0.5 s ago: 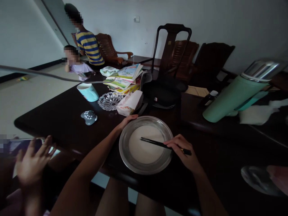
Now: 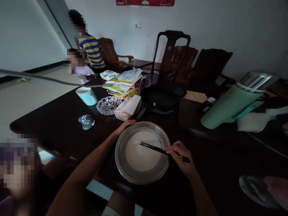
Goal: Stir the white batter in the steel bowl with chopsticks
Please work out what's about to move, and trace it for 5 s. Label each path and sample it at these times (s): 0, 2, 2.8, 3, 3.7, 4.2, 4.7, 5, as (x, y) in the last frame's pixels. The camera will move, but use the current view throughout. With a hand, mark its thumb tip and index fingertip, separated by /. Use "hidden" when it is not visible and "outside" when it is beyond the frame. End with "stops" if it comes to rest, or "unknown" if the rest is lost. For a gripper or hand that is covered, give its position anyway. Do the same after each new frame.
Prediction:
pair of black chopsticks: (164, 151) (172, 156) (173, 155) (166, 150) (166, 150) (173, 150) (176, 155) (174, 148)
left hand: (138, 121)/(134, 125) (139, 123)/(140, 123) (139, 121)/(139, 123) (140, 121)/(137, 123) unknown
right hand: (172, 151)/(167, 156) (180, 145)/(175, 154) (180, 144)/(176, 152) (174, 146)/(171, 150) (177, 145)/(173, 150) (182, 144)/(176, 150) (182, 144)/(177, 152) (182, 143)/(177, 149)

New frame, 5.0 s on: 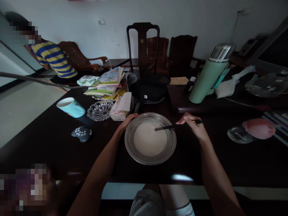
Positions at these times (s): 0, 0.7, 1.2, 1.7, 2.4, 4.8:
pair of black chopsticks: (177, 125) (167, 130) (168, 131) (172, 127) (172, 132) (173, 133)
right hand: (182, 118)/(179, 126) (175, 124)/(173, 129) (176, 123)/(173, 129) (179, 120)/(177, 127) stops

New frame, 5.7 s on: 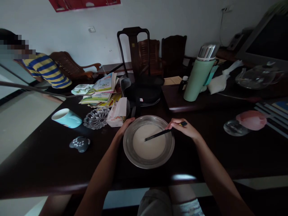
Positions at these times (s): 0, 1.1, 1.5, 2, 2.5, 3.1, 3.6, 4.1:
pair of black chopsticks: (166, 131) (169, 134) (168, 135) (165, 133) (170, 128) (166, 133) (166, 129) (172, 128)

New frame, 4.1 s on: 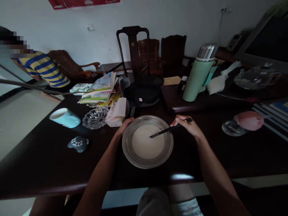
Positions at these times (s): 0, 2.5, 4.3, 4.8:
pair of black chopsticks: (171, 128) (172, 131) (173, 130) (166, 134)

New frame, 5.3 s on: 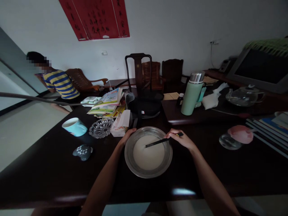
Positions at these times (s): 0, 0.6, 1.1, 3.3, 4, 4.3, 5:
pair of black chopsticks: (164, 140) (168, 145) (165, 143) (164, 142) (171, 139) (162, 145) (172, 141)
left hand: (137, 129)/(135, 134) (134, 131)/(133, 135) (132, 130)/(130, 136) unknown
right hand: (169, 133)/(169, 139) (171, 133)/(171, 140) (170, 136)/(168, 141) (168, 137)/(166, 141) (173, 132)/(173, 138) (167, 139)/(166, 144) (174, 132)/(173, 139)

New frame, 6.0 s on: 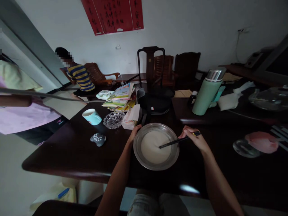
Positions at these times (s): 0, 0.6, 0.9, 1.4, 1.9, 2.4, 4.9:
pair of black chopsticks: (180, 140) (173, 145) (179, 141) (176, 143) (173, 144) (171, 141) (179, 140)
left hand: (141, 126)/(140, 131) (141, 126)/(139, 132) (140, 126)/(139, 131) (140, 126)/(138, 131) (141, 125)/(139, 131) (141, 125)/(139, 131) (142, 124)/(143, 126)
right hand: (182, 131)/(180, 139) (177, 136)/(176, 142) (181, 131)/(180, 138) (179, 134)/(178, 141) (178, 135)/(177, 141) (176, 135)/(174, 139) (182, 129)/(181, 137)

